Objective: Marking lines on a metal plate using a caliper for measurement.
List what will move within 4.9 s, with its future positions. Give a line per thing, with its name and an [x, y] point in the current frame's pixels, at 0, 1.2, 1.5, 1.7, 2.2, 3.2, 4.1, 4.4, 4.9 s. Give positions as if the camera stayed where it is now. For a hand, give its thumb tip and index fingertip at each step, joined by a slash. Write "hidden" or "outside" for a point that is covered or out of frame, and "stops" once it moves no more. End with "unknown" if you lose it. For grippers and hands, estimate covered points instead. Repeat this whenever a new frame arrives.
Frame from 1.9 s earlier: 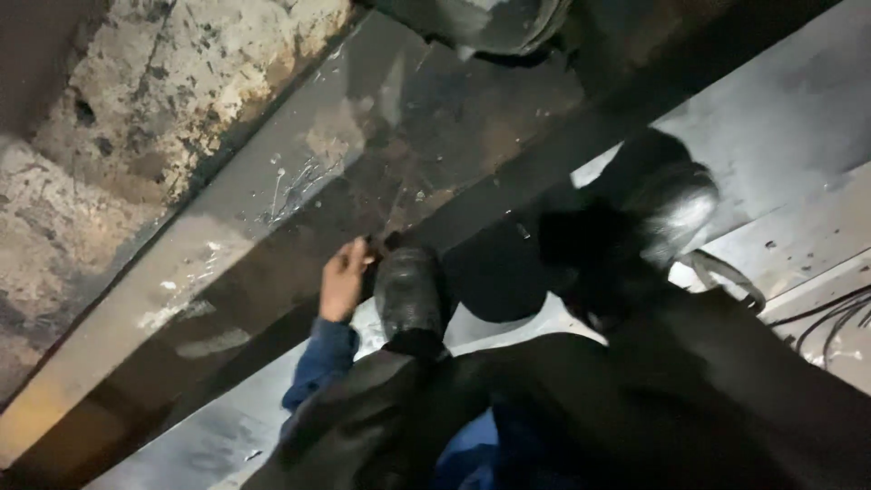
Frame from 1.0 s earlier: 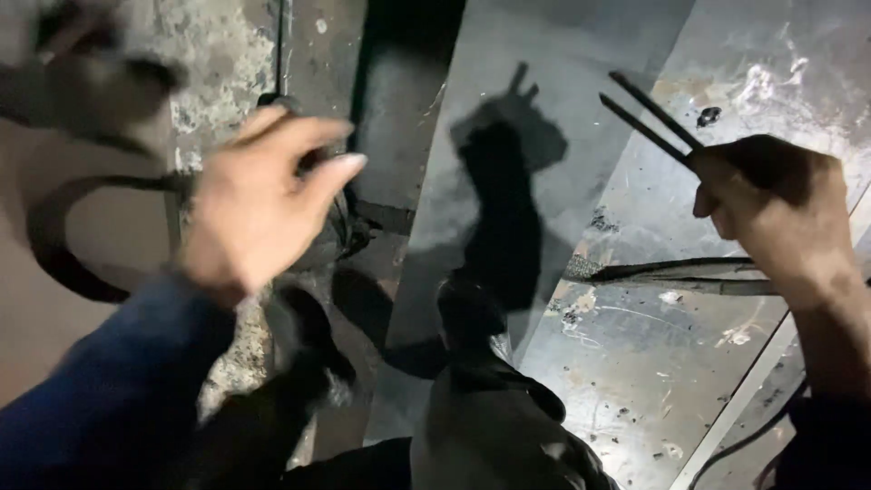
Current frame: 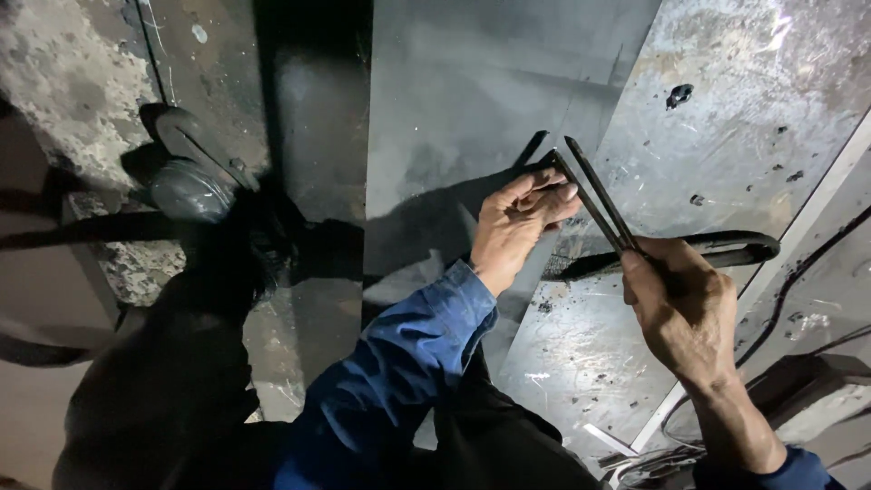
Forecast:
dark metal divider caliper: [615, 229] [622, 196] [572, 156] [567, 143] [575, 189] [569, 209] [423, 171] stops
left hand: [564, 193]/[564, 183] [584, 208]/[603, 200] [559, 174]/[597, 155] [548, 150]/[594, 150] [563, 162]/[586, 183] [540, 174]/[558, 200] [416, 141]/[436, 153] [428, 144]/[447, 152] [422, 153]/[437, 145]
right hand: [630, 258]/[632, 249] [661, 240]/[667, 224] [595, 194]/[612, 166] [584, 162]/[609, 160] [580, 207]/[621, 175] [576, 223]/[581, 230] [423, 194]/[439, 188] stops

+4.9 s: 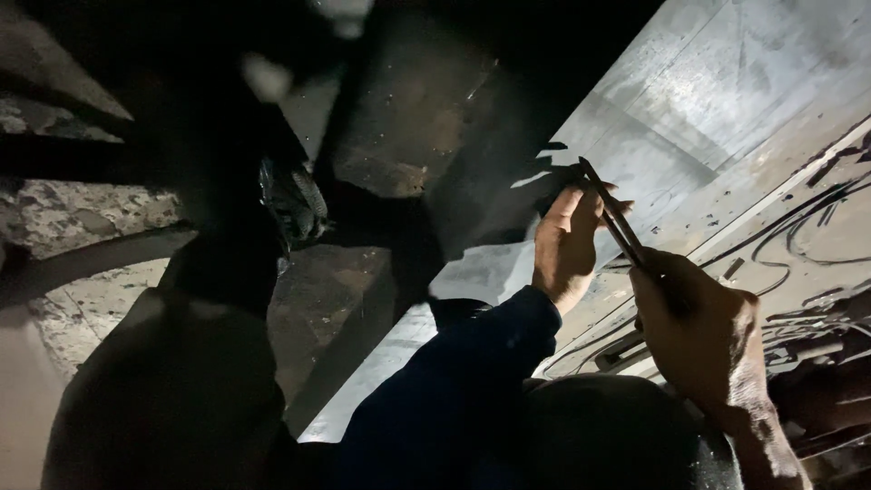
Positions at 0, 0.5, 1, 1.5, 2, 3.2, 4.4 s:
dark metal divider caliper: [625, 238] [623, 237] [624, 236] [608, 224] [634, 231] [660, 197] hidden
left hand: [600, 207]/[611, 201] [592, 193]/[613, 191] [594, 196]/[613, 192] [588, 204]/[610, 195] [586, 191]/[608, 203] [419, 173]/[449, 196] outside
right hand: [638, 276]/[640, 256] [637, 275]/[645, 252] [639, 277]/[643, 253] [651, 273]/[649, 228] [653, 253]/[646, 247] [722, 215]/[671, 214] unknown

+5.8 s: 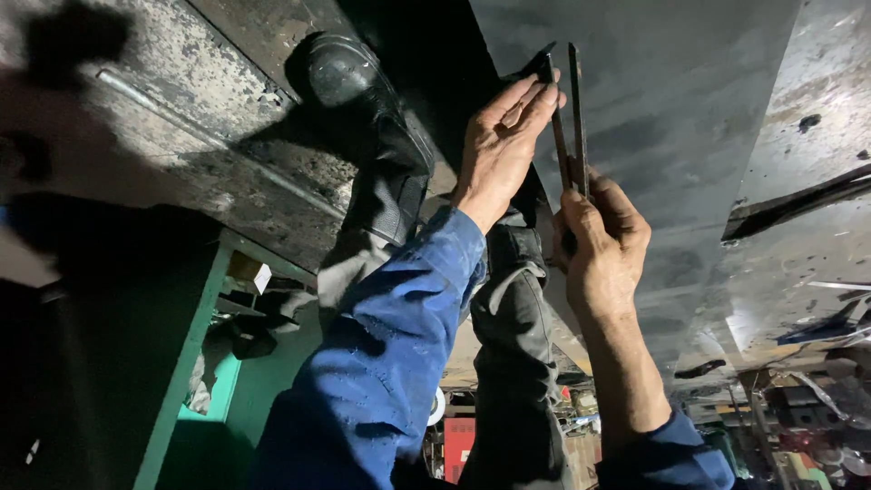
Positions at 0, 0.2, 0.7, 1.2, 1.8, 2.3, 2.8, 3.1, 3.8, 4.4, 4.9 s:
dark metal divider caliper: [572, 152] [571, 153] [563, 119] [544, 97] [550, 158] [517, 133] [604, 135] [788, 51] [801, 55] [796, 61] [789, 34]
left hand: [551, 95]/[556, 74] [549, 96]/[553, 75] [532, 106]/[550, 102] [497, 124]/[518, 134] [557, 116]/[561, 138] [525, 89]/[519, 122] [576, 72]/[585, 90] [744, 9]/[717, 13] [751, 9]/[710, 13] [753, 14]/[708, 17] [696, 45]/[708, 31]
right hand: [573, 194]/[566, 184] [575, 194]/[564, 182] [640, 204]/[627, 220] [568, 150]/[599, 170] [558, 188]/[567, 174] [496, 191]/[515, 130] [611, 184]/[594, 182] [781, 89]/[744, 111] [799, 96]/[758, 110] [799, 101]/[762, 111] [835, 129]/[861, 66]

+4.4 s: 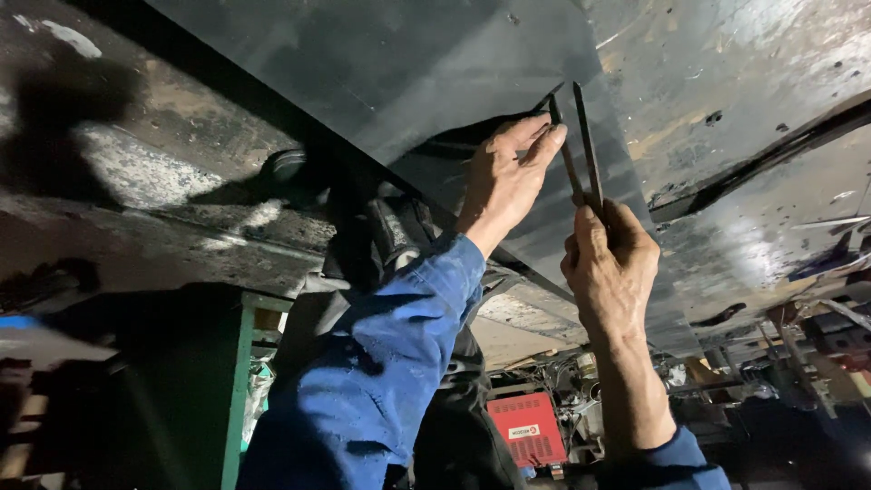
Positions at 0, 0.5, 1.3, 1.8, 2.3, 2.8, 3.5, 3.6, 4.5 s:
dark metal divider caliper: [582, 174] [581, 149] [606, 149] [582, 155] [607, 151] [59, 21] hidden hidden hidden
left hand: [561, 131]/[546, 119] [543, 140]/[552, 124] [574, 120]/[578, 133] [567, 123]/[565, 149] [480, 139]/[487, 142] outside outside outside outside
right hand: [583, 206]/[575, 204] [621, 213]/[629, 167] [633, 166]/[635, 178] [588, 244]/[595, 180] [649, 179]/[631, 168] [65, 123]/[111, 161] unknown

